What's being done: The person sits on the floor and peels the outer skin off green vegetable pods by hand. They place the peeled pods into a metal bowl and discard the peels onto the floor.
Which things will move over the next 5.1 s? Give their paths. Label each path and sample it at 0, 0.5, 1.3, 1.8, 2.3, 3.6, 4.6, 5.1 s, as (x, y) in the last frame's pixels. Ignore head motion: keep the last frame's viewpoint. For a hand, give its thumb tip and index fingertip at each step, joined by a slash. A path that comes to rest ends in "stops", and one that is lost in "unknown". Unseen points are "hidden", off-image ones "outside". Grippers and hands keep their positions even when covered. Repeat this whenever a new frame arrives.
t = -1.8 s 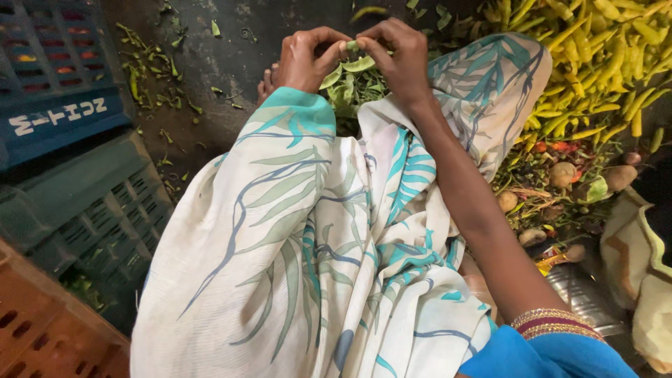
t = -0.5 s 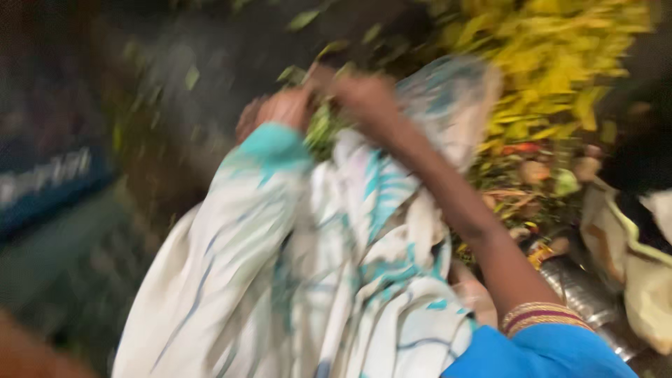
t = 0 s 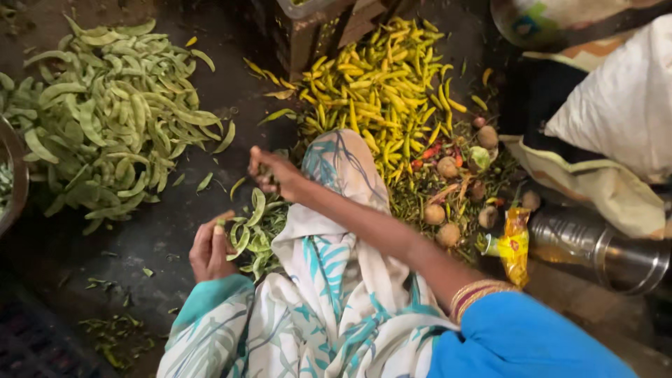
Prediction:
green bean pod: hidden hidden hidden hidden hidden hidden (230, 242) (233, 213)
left hand: (215, 228)/(220, 215) (238, 244)/(233, 238) (238, 248)/(223, 229) (226, 247)/(229, 239) (236, 238)/(237, 242) (257, 260)/(229, 249) (234, 247)/(228, 247) (234, 249)/(236, 250)
right hand: (251, 148)/(254, 168) (242, 236)/(235, 229) (239, 235)/(232, 235) (237, 237)/(236, 233) (238, 239)/(229, 237) (196, 189)/(192, 183) (235, 240)/(223, 236) (234, 208)/(235, 211)

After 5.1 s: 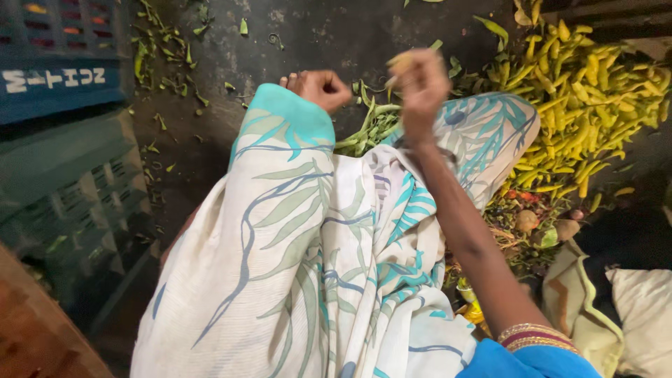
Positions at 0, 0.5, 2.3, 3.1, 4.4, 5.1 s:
green bean pod: (399, 63) (368, 71) hidden hidden hidden hidden
handful of green bean pods: hidden hidden (343, 13) (341, 32) stops
green bean pod: hidden hidden hidden (361, 77) (367, 77) (474, 43)
left hand: (344, 88)/(341, 89) (352, 78)/(349, 82) (339, 89)/(346, 75) (342, 67)/(344, 55) (366, 82)/(362, 77) (372, 57)/(394, 63)
right hand: (406, 61)/(403, 64) (375, 70)/(373, 69) (355, 20)/(366, 11) (363, 74)/(350, 80) (377, 84)/(373, 58) (487, 9)/(472, 17)

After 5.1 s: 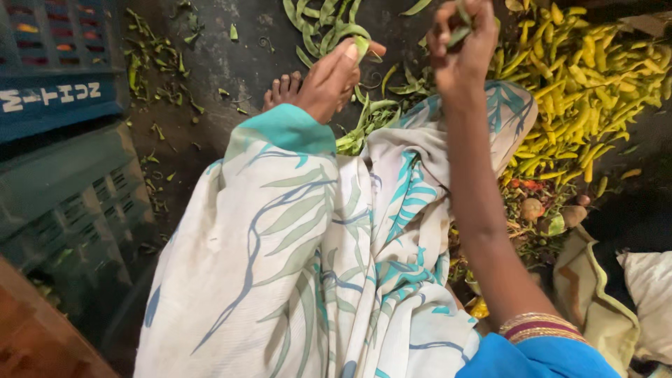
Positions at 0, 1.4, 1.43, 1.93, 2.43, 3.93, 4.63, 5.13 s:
green bean pod: (357, 44) (359, 70) (363, 62) (413, 38) hidden hidden hidden hidden
green bean pod: hidden hidden hidden hidden hidden (354, 70) (353, 83) (389, 60)
left hand: (355, 51)/(379, 56) (357, 72)/(349, 71) (361, 67)/(353, 71) (333, 118)/(339, 90) (335, 89)/(324, 62) (340, 69)/(352, 44) (344, 90)/(340, 85) (373, 79)/(375, 65)
right hand: outside/(455, 3) (364, 75)/(374, 68) (366, 67)/(376, 62) (434, 18)/(411, 23) (411, 0)/(417, 0) (380, 61)/(376, 56) (350, 80)/(355, 80) (406, 55)/(388, 69)

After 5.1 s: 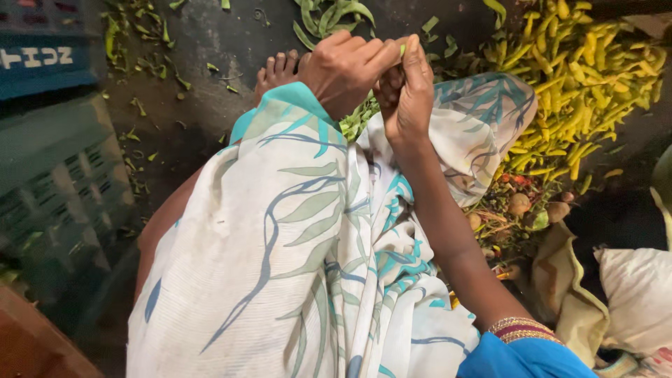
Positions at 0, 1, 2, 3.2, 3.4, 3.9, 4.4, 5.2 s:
green bean pod: (402, 49) (361, 44) (358, 71) hidden hidden hidden hidden hidden
green bean pod: hidden hidden hidden (356, 48) (351, 59) (348, 60) (367, 55) (417, 61)
left hand: (385, 68)/(388, 53) (330, 60)/(328, 48) (342, 87)/(310, 56) (341, 49)/(339, 42) (341, 64)/(338, 56) (337, 62)/(333, 63) (350, 59)/(351, 44) (338, 59)/(352, 31)
right hand: (419, 45)/(399, 59) (378, 66)/(381, 48) (366, 90)/(374, 84) (365, 57)/(371, 51) (353, 65)/(358, 48) (346, 65)/(358, 64) (378, 38)/(381, 42) (417, 39)/(401, 43)

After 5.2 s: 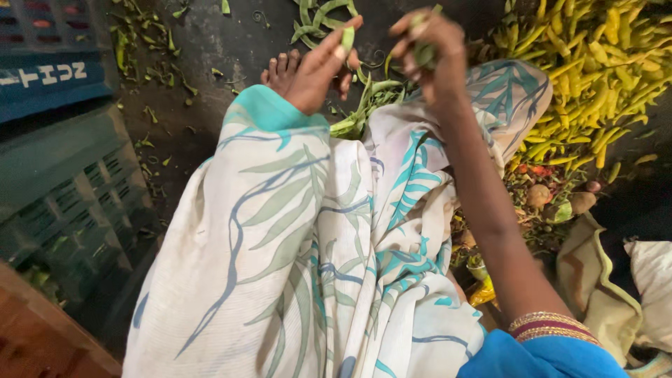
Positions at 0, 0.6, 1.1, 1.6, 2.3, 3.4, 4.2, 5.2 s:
green bean pod: (348, 40) (352, 82) (444, 34) (424, 42) hidden hidden hidden hidden
green bean pod: hidden hidden hidden (354, 17) hidden (430, 39) (356, 39) (381, 45)
left hand: (341, 52)/(355, 22) (345, 91)/(310, 49) (329, 46)/(328, 30) (344, 31)/(341, 29) (317, 6)/(333, 9) (360, 82)/(370, 48) (344, 33)/(346, 26) (374, 43)/(382, 56)
right hand: (423, 27)/(406, 31) (365, 89)/(364, 84) outside/(448, 17) (434, 8)/(413, 17) (414, 5)/(406, 16) (441, 17)/(422, 16) (368, 43)/(369, 33) (400, 41)/(392, 52)

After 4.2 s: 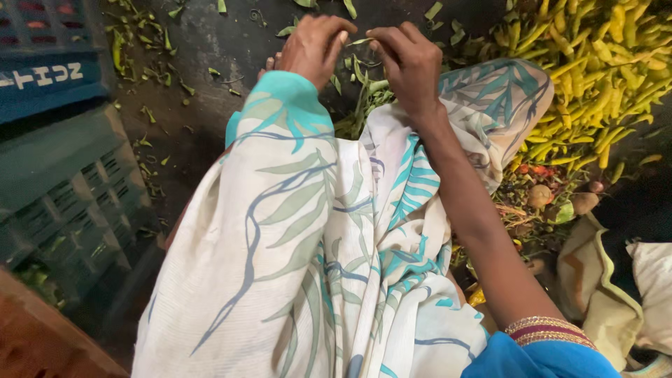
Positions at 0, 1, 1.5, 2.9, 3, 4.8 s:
green bean pod: (359, 41) (384, 47) hidden hidden hidden hidden
green bean pod: hidden hidden (336, 48) (364, 59) (365, 65) hidden
left hand: (347, 35)/(349, 28) (377, 45)/(385, 58) (329, 66)/(325, 49) (341, 52)/(351, 56) (353, 61)/(355, 60) (277, 30)/(276, 11)
right hand: (371, 45)/(372, 35) (403, 43)/(395, 54) (393, 42)/(386, 50) (377, 55)/(370, 51) (371, 60)/(365, 49) outside

